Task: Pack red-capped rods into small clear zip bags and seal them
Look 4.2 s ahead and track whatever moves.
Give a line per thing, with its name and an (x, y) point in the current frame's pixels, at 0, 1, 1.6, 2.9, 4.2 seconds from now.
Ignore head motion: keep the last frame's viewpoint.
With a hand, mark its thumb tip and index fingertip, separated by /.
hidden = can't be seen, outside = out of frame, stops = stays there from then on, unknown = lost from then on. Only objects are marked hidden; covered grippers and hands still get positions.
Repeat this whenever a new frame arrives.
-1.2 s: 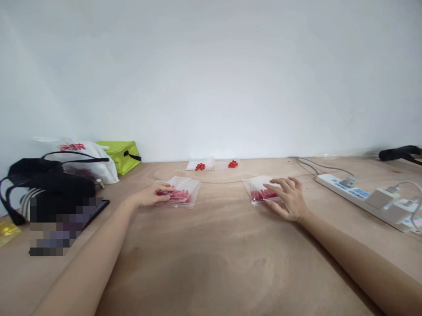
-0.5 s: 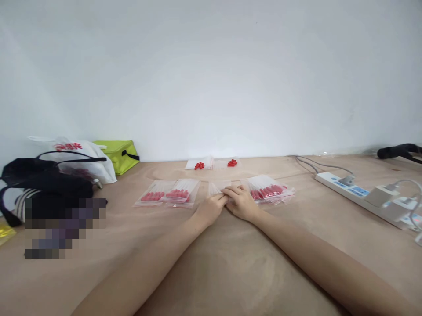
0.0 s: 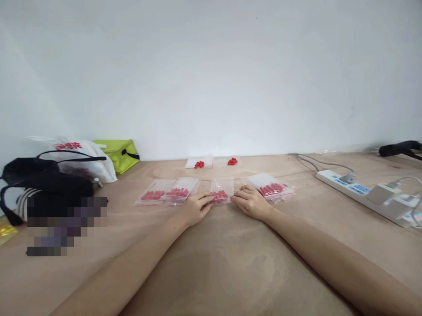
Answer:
left hand: (213, 205)/(216, 199) (215, 206)/(218, 204) (212, 202)/(214, 203) (180, 190)/(182, 192) (210, 203)/(213, 203)
right hand: (235, 199)/(231, 201) (223, 202)/(224, 204) (231, 197)/(230, 199) (274, 190)/(270, 185) (232, 199)/(231, 202)

